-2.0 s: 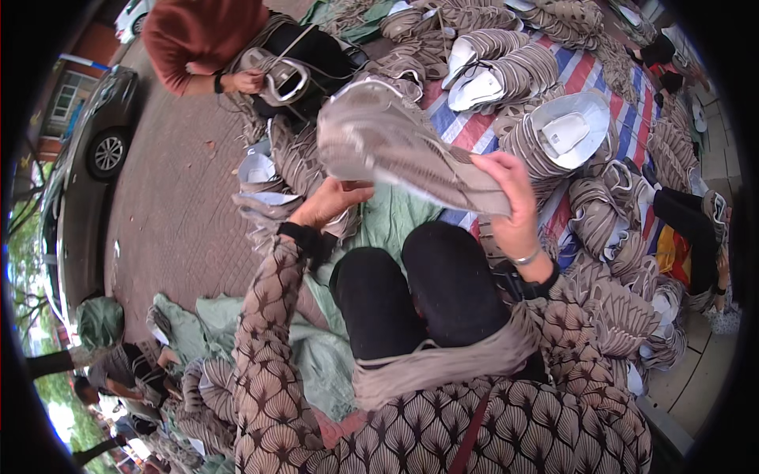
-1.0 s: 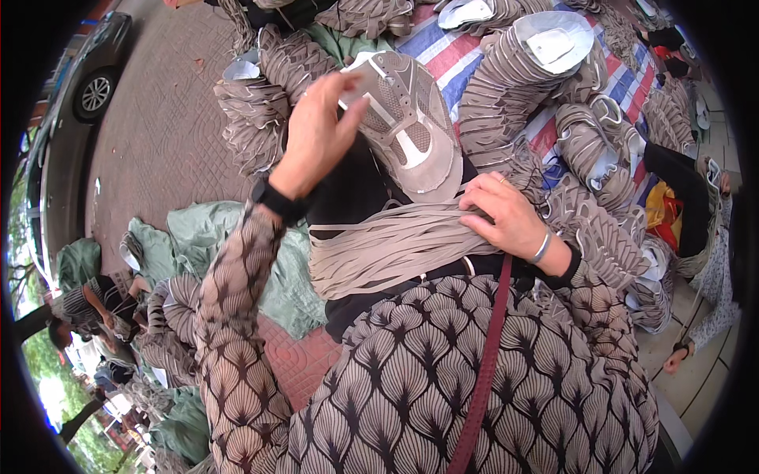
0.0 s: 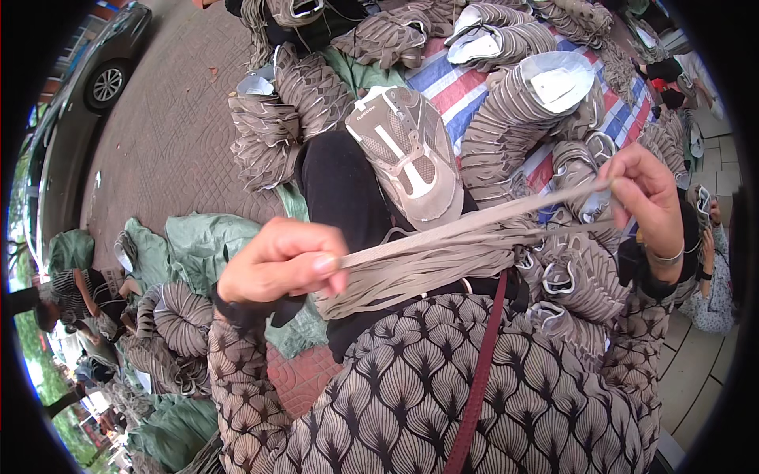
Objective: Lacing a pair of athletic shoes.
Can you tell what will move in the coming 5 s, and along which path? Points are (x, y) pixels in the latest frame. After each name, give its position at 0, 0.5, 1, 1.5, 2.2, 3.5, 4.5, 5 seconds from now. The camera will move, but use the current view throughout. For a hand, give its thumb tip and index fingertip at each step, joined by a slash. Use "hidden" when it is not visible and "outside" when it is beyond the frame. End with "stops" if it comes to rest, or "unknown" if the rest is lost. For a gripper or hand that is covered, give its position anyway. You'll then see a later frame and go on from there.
flat taupe shoelace: (472, 222) (444, 222) (408, 162) (408, 158) (391, 181) (413, 158) (408, 162) (403, 163)
left hand: (333, 261)/(337, 292) (346, 266)/(351, 288) (393, 218)/(394, 242) (384, 209)/(385, 225) (325, 189)/(324, 191) (349, 178)/(349, 163) (373, 245)/(371, 259) (424, 211)/(408, 201)
right hand: (620, 187)/(608, 178) (546, 172)/(549, 190) (557, 109)/(560, 101) (464, 157)/(466, 155) (484, 158)/(481, 156) (509, 109)/(501, 107) (611, 139)/(613, 129) (430, 185)/(429, 190)

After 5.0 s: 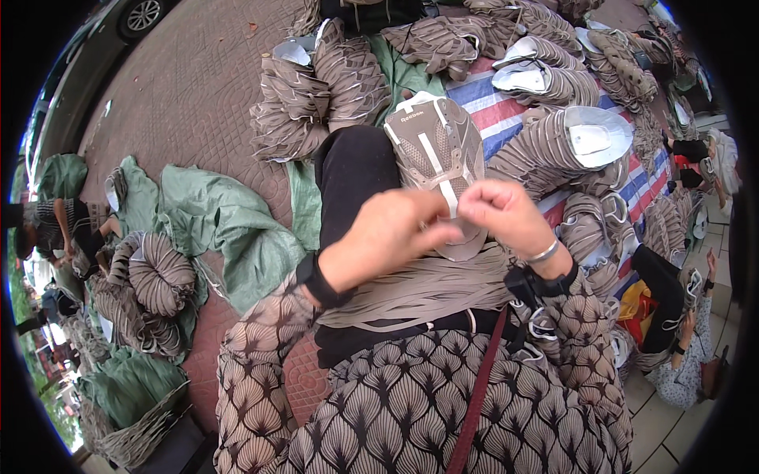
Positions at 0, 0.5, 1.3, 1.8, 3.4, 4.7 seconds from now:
taupe and white athletic shoe upper: (439, 169) (444, 177) (425, 171) (417, 164) (445, 176) (444, 169)
flat taupe shoelace: (444, 180) (443, 181) (426, 188) (420, 183) (444, 172) (443, 171)
left hand: (451, 234)/(436, 220) (434, 184)/(426, 178) (417, 184)/(412, 179) (414, 176)/(405, 173) (111, 323)/(114, 320) (416, 183)/(407, 191)
right hand: (465, 211)/(461, 214) (459, 176)/(459, 173) (432, 178)/(435, 174) (423, 167)/(424, 165) (698, 236)/(697, 228) (472, 163)/(472, 166)

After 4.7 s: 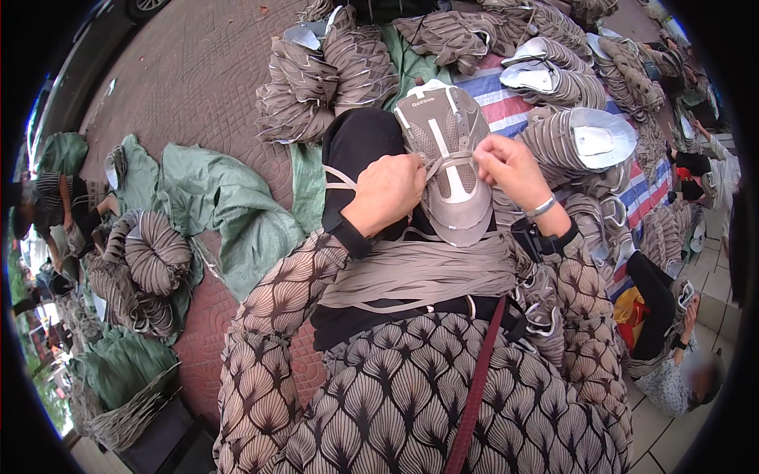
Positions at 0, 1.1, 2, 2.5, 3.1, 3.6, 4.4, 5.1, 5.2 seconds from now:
taupe and white athletic shoe upper: (446, 161) (444, 162) (409, 152) (409, 148) (417, 152) (414, 163) (451, 159) stops
flat taupe shoelace: (448, 160) (443, 165) (418, 167) (417, 169) (424, 162) (417, 171) (450, 165) stops
left hand: (421, 170)/(411, 177) (419, 182)/(416, 188) (402, 161)/(398, 171) (405, 164)/(398, 169) (403, 171)/(412, 147) (401, 178)/(409, 156) (428, 181)/(427, 164) (431, 159)/(425, 156) (433, 161)/(428, 162)
right hand: (477, 154)/(477, 157) (464, 154)/(465, 152) (438, 163)/(434, 155) (436, 160)/(432, 150) (440, 153)/(430, 130) (444, 163)/(433, 142) (487, 168)/(468, 145) (478, 168)/(472, 147) (476, 164)/(471, 145)

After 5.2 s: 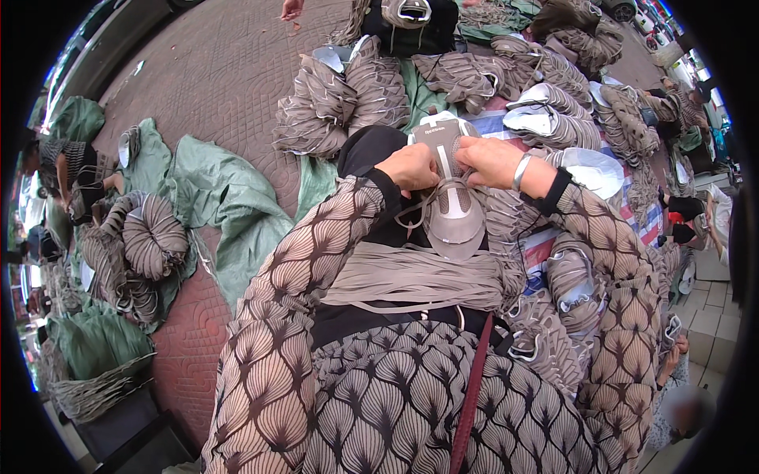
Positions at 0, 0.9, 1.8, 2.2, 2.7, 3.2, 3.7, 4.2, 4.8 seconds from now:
taupe and white athletic shoe upper: (448, 185) (450, 184) (450, 184) (450, 183) (459, 179) (451, 163) stops
flat taupe shoelace: (447, 185) (447, 189) (450, 190) (453, 188) (470, 184) (444, 181) (447, 182) (461, 185) (456, 178)
left hand: (435, 182)/(430, 184) (435, 155)/(431, 160) (427, 166)/(423, 166) (431, 179)/(431, 175) (437, 183)/(438, 178) (412, 86)/(410, 85) (415, 93)/(419, 85) (459, 54)/(477, 66) (423, 26)/(425, 22)
right hand: (472, 190)/(470, 172) (472, 180)/(474, 176) (473, 187)/(477, 180) (468, 180)/(471, 173) (460, 115)/(462, 118) (423, 82)/(414, 86) (429, 87)/(417, 96) outside (482, 13)/(476, 16)

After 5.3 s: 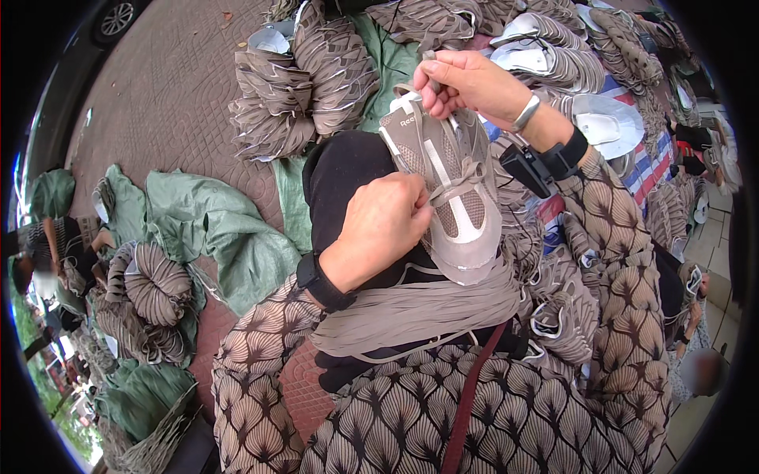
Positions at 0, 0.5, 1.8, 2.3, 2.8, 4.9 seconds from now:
left hand: (426, 210)/(413, 201) (424, 204)/(419, 197) (457, 279)/(480, 232) (458, 286)/(489, 236) (439, 162)/(436, 154) (408, 193)/(396, 199)
right hand: (425, 66)/(418, 90) (428, 61)/(417, 83) (438, 39)/(427, 66) unknown

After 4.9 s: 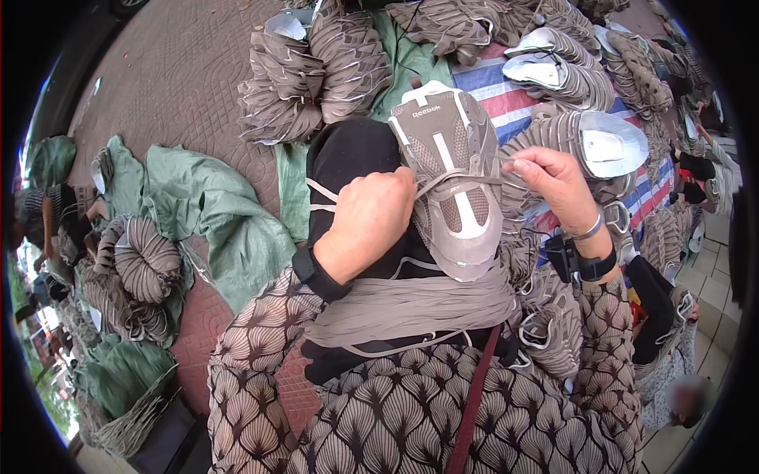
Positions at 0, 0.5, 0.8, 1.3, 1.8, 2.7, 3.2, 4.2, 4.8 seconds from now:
left hand: (412, 187)/(399, 192) (420, 185)/(405, 196) (418, 191)/(410, 183) (414, 196)/(411, 180) (419, 176)/(414, 177) outside/(386, 1) (408, 30)/(419, 45) outside (431, 179)/(421, 168)
right hand: (516, 163)/(506, 169) (493, 169)/(495, 172) (479, 166)/(488, 168) (493, 178)/(479, 155) (475, 168)/(478, 163) outside/(385, 4) (428, 4)/(425, 13) (402, 64)/(406, 91) outside/(461, 10)

